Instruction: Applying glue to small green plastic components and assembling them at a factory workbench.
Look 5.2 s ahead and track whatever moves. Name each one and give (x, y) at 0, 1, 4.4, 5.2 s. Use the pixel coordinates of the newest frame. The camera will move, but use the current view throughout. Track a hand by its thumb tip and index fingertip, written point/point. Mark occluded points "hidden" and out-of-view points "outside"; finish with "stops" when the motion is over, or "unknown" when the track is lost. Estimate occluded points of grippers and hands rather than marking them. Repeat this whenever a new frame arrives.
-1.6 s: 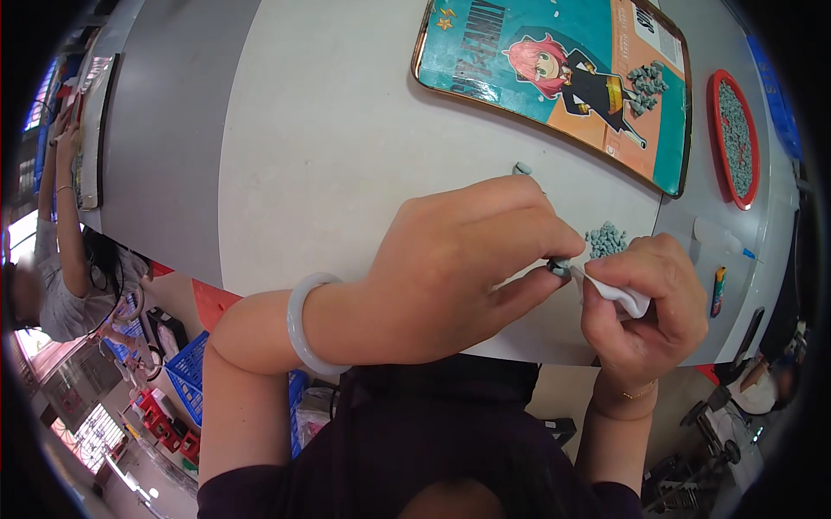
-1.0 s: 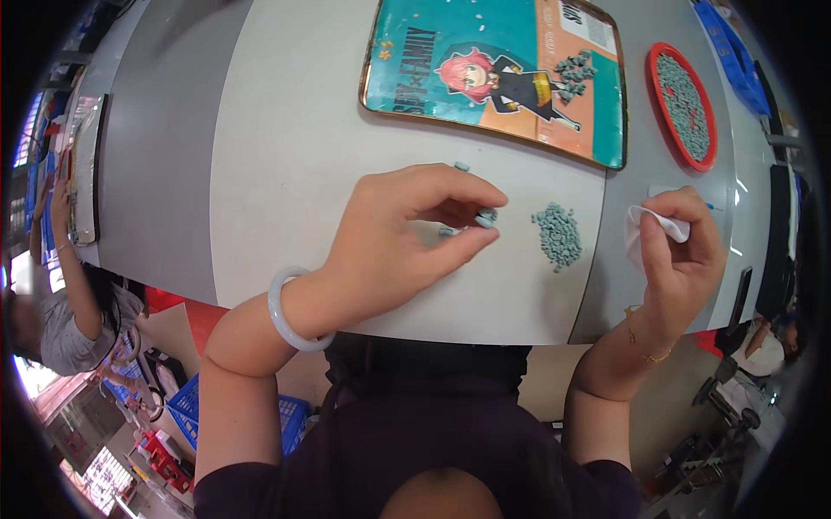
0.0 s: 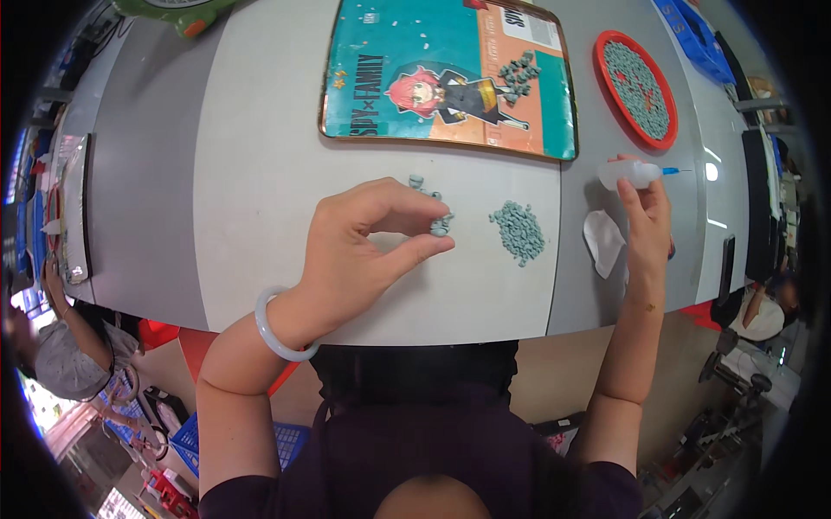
glue bottle with blue needle tip: (628, 174) (521, 198) (535, 211) (607, 173)
small green plastic component: (440, 226) (424, 200) hidden (423, 215)
left hand: (441, 240)/(439, 213) (424, 214)/(418, 186) unknown
right hand: (617, 180)/(619, 157) (539, 211)/(528, 173) (545, 217)/(534, 187) (616, 185)/(632, 167)

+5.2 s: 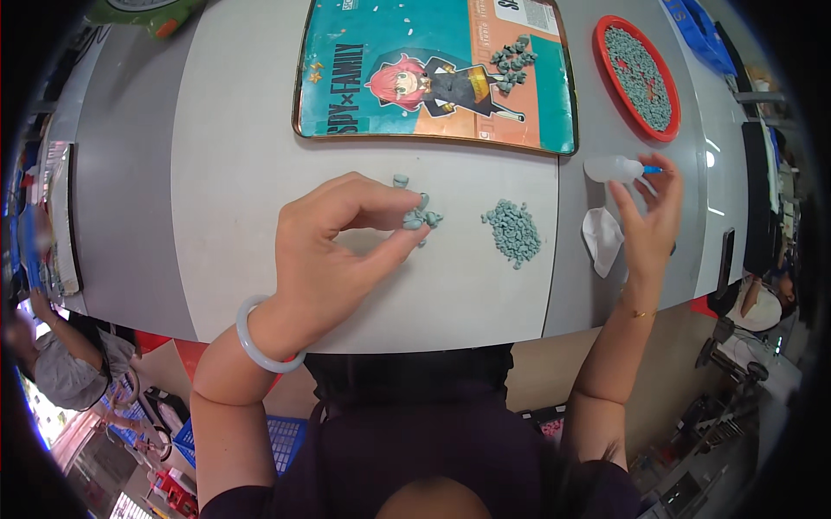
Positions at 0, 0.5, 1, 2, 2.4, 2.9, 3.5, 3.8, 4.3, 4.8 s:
small green plastic component: (414, 219) (420, 225) hidden hidden (424, 229) (417, 231) (406, 232) (395, 234) (375, 232) (372, 238)
right hand: (622, 181)/(639, 163) (537, 205)/(538, 199) (555, 197)/(553, 190) (492, 240)/(490, 232) (498, 243)/(496, 233) (570, 230)/(569, 222) (551, 242)/(551, 233) stops

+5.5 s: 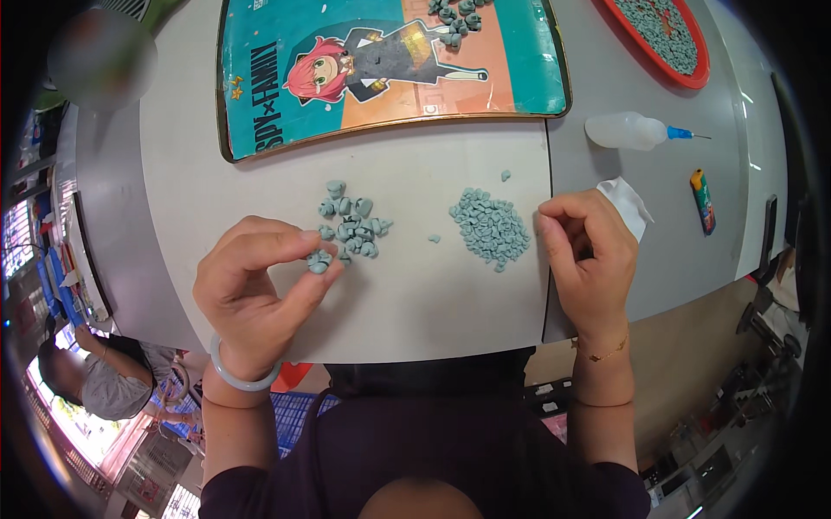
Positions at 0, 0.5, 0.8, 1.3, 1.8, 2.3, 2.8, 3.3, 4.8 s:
small green plastic component: (318, 261) (313, 266) (309, 269) (298, 276) (285, 272) (285, 281) (320, 249) (336, 235) (348, 244)
tiny green plastic piece: hidden hidden hidden hidden (642, 33) (658, 36) (645, 179) (639, 162) (638, 154)
right hand: (546, 218)/(550, 216) (541, 225)/(535, 221) (535, 239)/(520, 228) (709, 118)/(709, 104) (653, 39)/(649, 32) (667, 39)/(659, 38) (654, 188)/(653, 188) (648, 167)/(644, 162) (649, 160)/(652, 163)

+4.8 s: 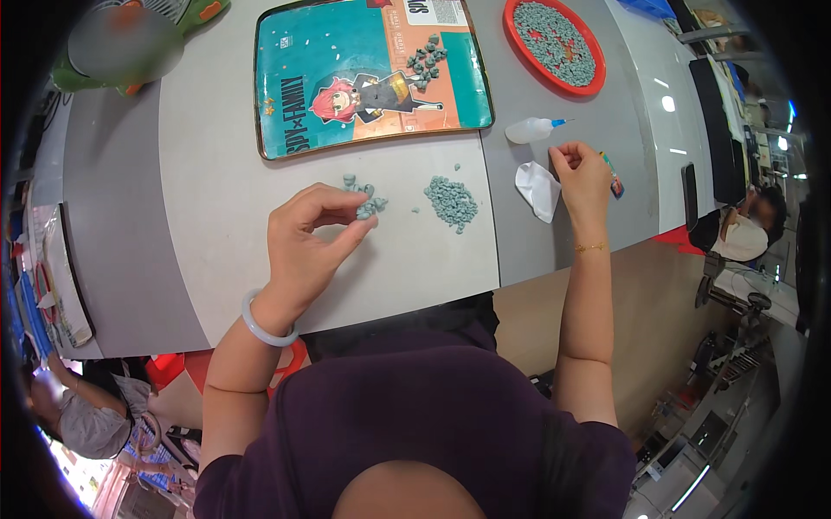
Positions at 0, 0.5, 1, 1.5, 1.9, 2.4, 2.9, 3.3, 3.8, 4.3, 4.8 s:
small green plastic component: (365, 211) (363, 209) (363, 210) (365, 208) (366, 209) (374, 224) (380, 231) (378, 234) (381, 236) (392, 226) (388, 233)
tiny green plastic piece: (551, 149) (549, 135) (554, 148) (553, 146) (551, 144) (429, 235) (393, 227) (390, 231) hidden hidden hidden
left hand: (369, 220)/(366, 200) (369, 218)/(365, 198) (368, 218)/(365, 198) (369, 216)/(365, 196) (370, 216)/(367, 196) (379, 231)/(382, 209) (383, 235)/(391, 214) (380, 238)/(384, 221) (378, 242)/(374, 236) (381, 237)/(386, 223) (381, 238)/(383, 228)
right hand: (559, 152)/(563, 154) (551, 136)/(555, 131) (560, 151)/(561, 146) (561, 150)/(561, 144) (559, 148)/(559, 142) (445, 230)/(444, 225) (405, 229)/(406, 223) (404, 233)/(401, 226) (393, 242)/(390, 222) (397, 238)/(405, 214) (395, 241)/(398, 227)

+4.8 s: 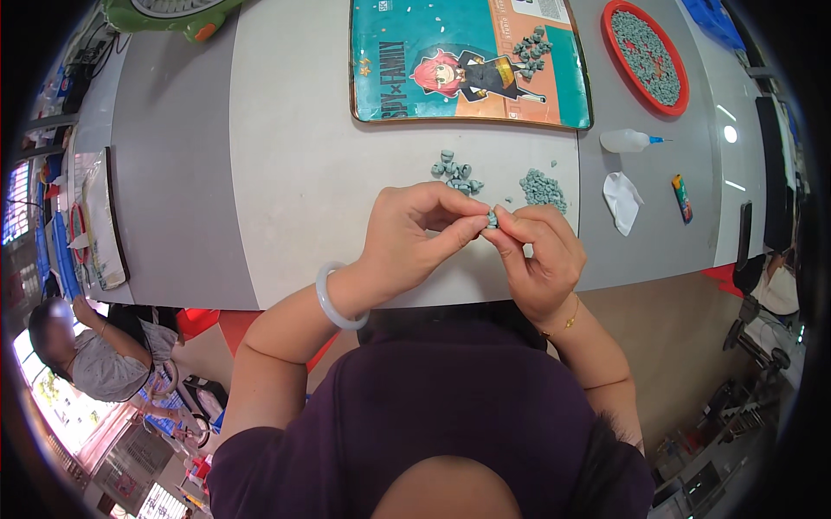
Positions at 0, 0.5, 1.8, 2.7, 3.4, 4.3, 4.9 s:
small green plastic component: (492, 219) (493, 212) hidden (462, 101) stops
pile of tiny green plastic pieces: (543, 191) (543, 191) (543, 191) (523, 218) (520, 273) (488, 287) hidden
left hand: (479, 222)/(481, 212) (477, 214)/(483, 197) (412, 92)/(414, 83) (519, 335)/(533, 330) (488, 256)/(536, 268) (483, 254)/(523, 268) (459, 270)/(489, 282)
right hand: (489, 228)/(498, 214) (484, 227)/(501, 204) (542, 224)/(577, 169) (529, 204)/(503, 191) (592, 280)/(529, 218) (534, 276)/(479, 245) (502, 348)/(457, 331)

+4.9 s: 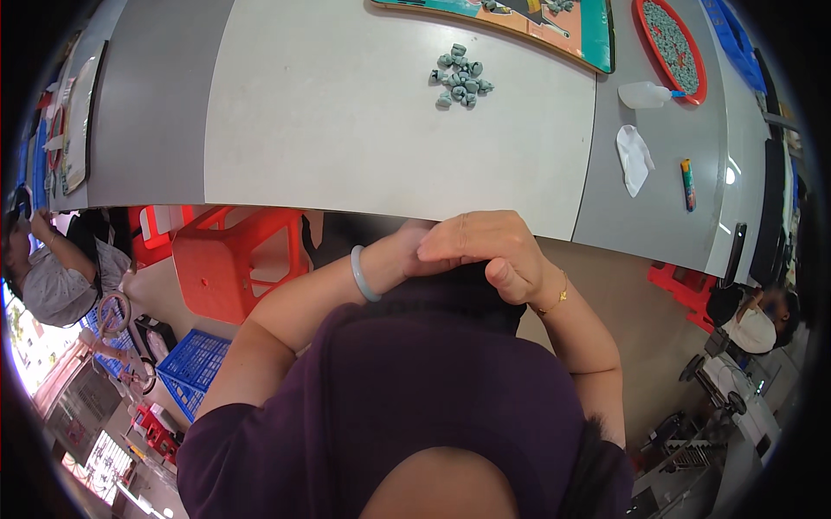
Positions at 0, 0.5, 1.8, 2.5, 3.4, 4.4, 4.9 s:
pile of tiny green plastic pieces: hidden hidden hidden (78, 196) (62, 202) (71, 190) (71, 190)
left hand: (445, 196)/(479, 211) (477, 229)/(498, 229) (240, 223)/(246, 258) (63, 198)/(65, 195) (53, 215)/(56, 202) (45, 230)/(50, 195) (41, 194)/(41, 186)
right hand: (500, 265)/(436, 255) (506, 265)/(432, 262) (317, 238)/(312, 227) (131, 112)/(118, 91) (129, 119)/(113, 97) unknown

